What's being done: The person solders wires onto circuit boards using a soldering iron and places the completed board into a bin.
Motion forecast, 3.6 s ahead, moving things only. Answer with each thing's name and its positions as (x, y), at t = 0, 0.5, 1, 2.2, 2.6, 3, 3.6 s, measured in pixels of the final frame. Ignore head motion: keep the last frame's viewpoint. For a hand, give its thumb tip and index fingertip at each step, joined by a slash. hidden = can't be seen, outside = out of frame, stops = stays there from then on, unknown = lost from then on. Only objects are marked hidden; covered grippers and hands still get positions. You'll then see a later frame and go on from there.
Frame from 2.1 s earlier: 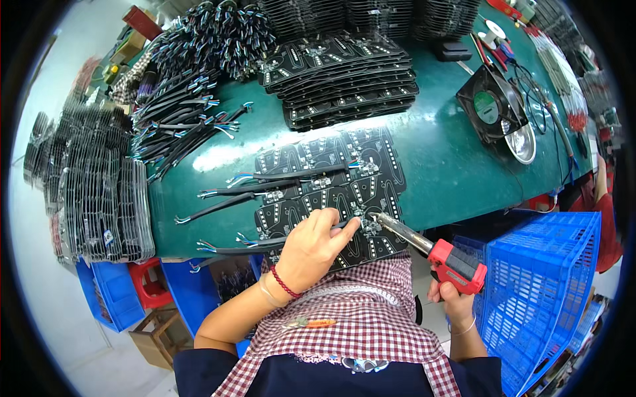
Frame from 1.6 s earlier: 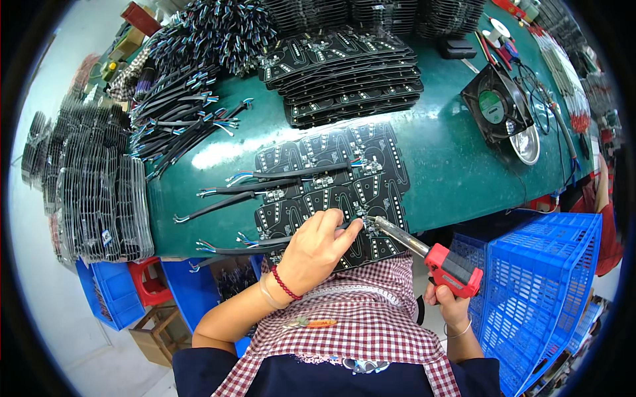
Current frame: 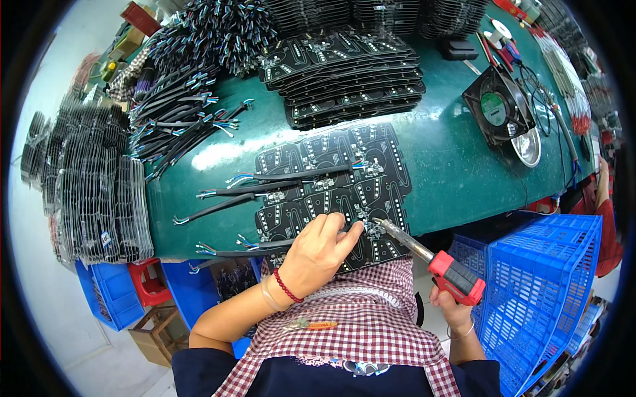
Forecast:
red soldering gun: (445, 268) (440, 269) (438, 271) (443, 264) (454, 259) (450, 254) (450, 254)
right hand: (434, 295)/(434, 292) (430, 294)/(430, 291) (428, 294)/(430, 287) (436, 291)/(437, 285) (452, 285)/(447, 269) (449, 279)/(445, 265) (447, 279)/(447, 269)

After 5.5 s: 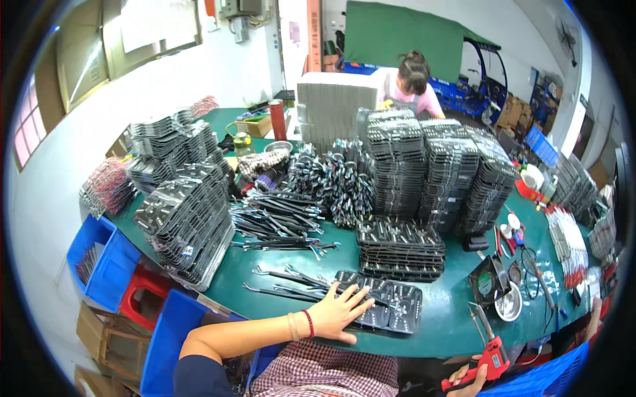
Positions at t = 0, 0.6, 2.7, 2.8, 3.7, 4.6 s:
red soldering gun: (492, 355) (467, 300) hidden hidden hidden hidden
black circuit board panel with cables: (378, 305) (375, 303) (211, 331) (208, 331) (229, 340) (204, 335)
black circuit board panel with cables: (379, 292) (377, 292) (212, 330) stops
left hand: (352, 332)/(371, 301) (360, 341)/(376, 299) (216, 337)/(212, 332) (214, 337)/(208, 332) (233, 353)/(230, 354) (224, 339)/(219, 337)
right hand: (485, 364)/(478, 353) (471, 307)/(457, 307) unknown

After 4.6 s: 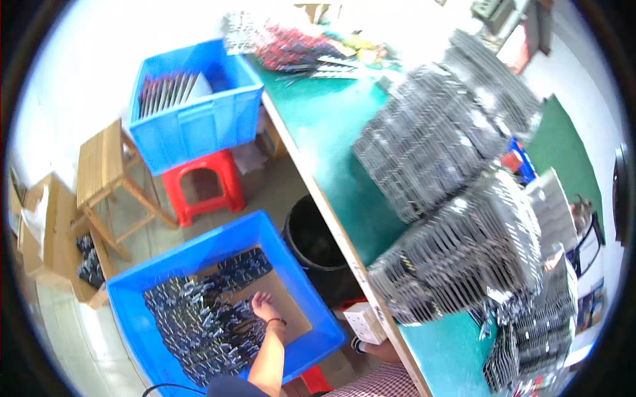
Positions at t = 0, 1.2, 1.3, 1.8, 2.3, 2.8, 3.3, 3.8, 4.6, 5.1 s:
black circuit board panel: hidden (519, 350) (514, 361) (470, 388) stops
black circuit board panel: hidden (513, 360) (513, 360) (515, 357) outside outside outside stops
left hand: (265, 298)/(259, 290) (511, 349)/(521, 343) (500, 367)/(514, 362) (498, 362)/(518, 346) outside outside outside outside outside/(456, 396) outside/(464, 389)

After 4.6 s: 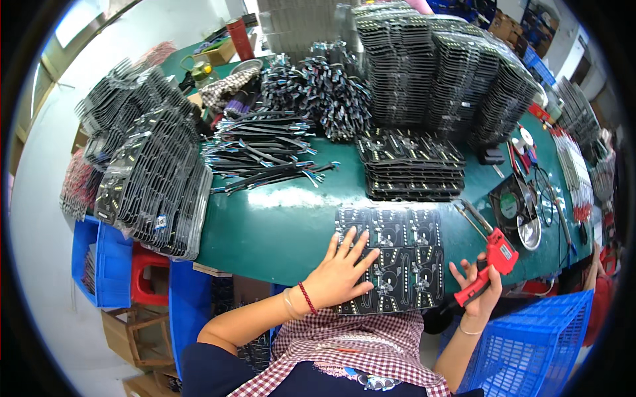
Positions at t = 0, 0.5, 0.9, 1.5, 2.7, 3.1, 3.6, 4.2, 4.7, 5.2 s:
red soldering gun: (499, 250) (504, 237) (511, 226) (512, 228) (514, 248) (507, 250) (497, 232) (493, 236) (501, 236) (514, 249)
black circuit board panel: (389, 280) (388, 278) (388, 279) (388, 279) (388, 279) (388, 279) (389, 280) (388, 274) (381, 269) (381, 269)
left hand: (369, 286)/(376, 250) (367, 278)/(371, 240) (377, 202)/(350, 158) (365, 143)/(371, 152) (397, 185)/(391, 143) (397, 193)/(419, 165) (357, 301)/(374, 264) (348, 286)/(351, 254) (334, 249)/(335, 217) (296, 177)/(295, 168)
right hand: (494, 265)/(483, 255) (497, 252)/(485, 243) (504, 241)/(494, 230) (507, 242)/(499, 230) (507, 261)/(500, 248) (501, 265)/(492, 253) (492, 248)/(479, 238) (487, 256)/(474, 246) (494, 254)/(481, 243) (504, 265)/(494, 253)

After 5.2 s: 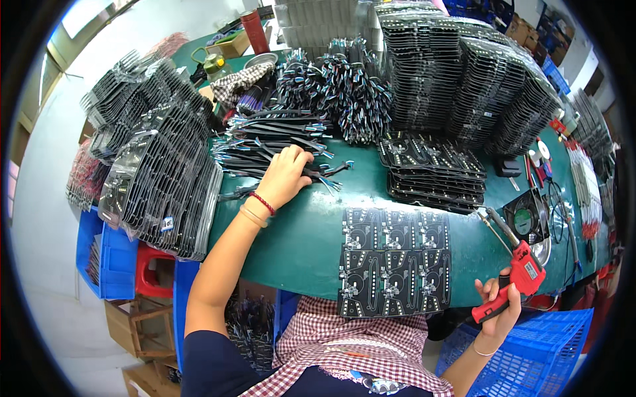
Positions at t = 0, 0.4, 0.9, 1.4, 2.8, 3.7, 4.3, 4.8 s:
red soldering gun: (525, 268) (517, 257) (518, 261) (516, 268) (416, 277) (435, 273) (443, 268) (421, 277)
black cable with colored wire ends: (290, 175) (299, 189) (286, 164) (302, 203) (327, 300) (333, 306) (294, 228) (294, 234)
left hand: (310, 179)/(309, 170) (325, 193)/(316, 191) (270, 142)/(256, 148) (348, 190)/(349, 182) (385, 317)/(381, 312) (380, 307)/(387, 298) (324, 240)/(342, 235) (328, 248)/(345, 240)
right hand: (513, 283)/(505, 270) (507, 275)/(498, 263) (508, 276)/(499, 265) (487, 291)/(493, 266) (393, 309)/(403, 293) (399, 301)/(410, 290) (433, 294)/(432, 283) (411, 300)/(411, 295)

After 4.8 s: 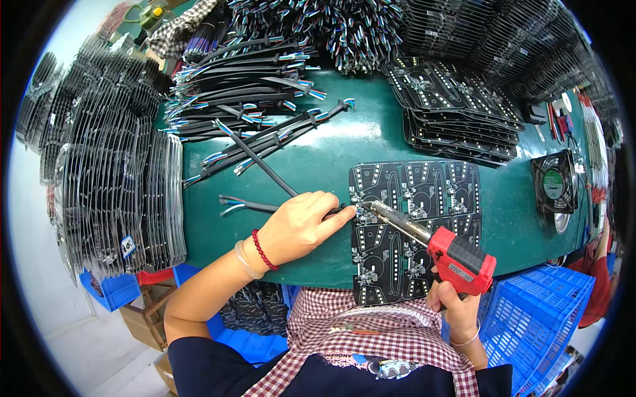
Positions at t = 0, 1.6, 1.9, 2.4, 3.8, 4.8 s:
red soldering gun: (449, 252) (446, 256) (439, 258) (442, 260) (442, 267) (444, 269)
right hand: (440, 284)/(436, 271) (429, 291)/(434, 277) (428, 289)/(433, 279) (427, 291)/(431, 288) (423, 301)/(427, 286) (424, 299)/(429, 292)

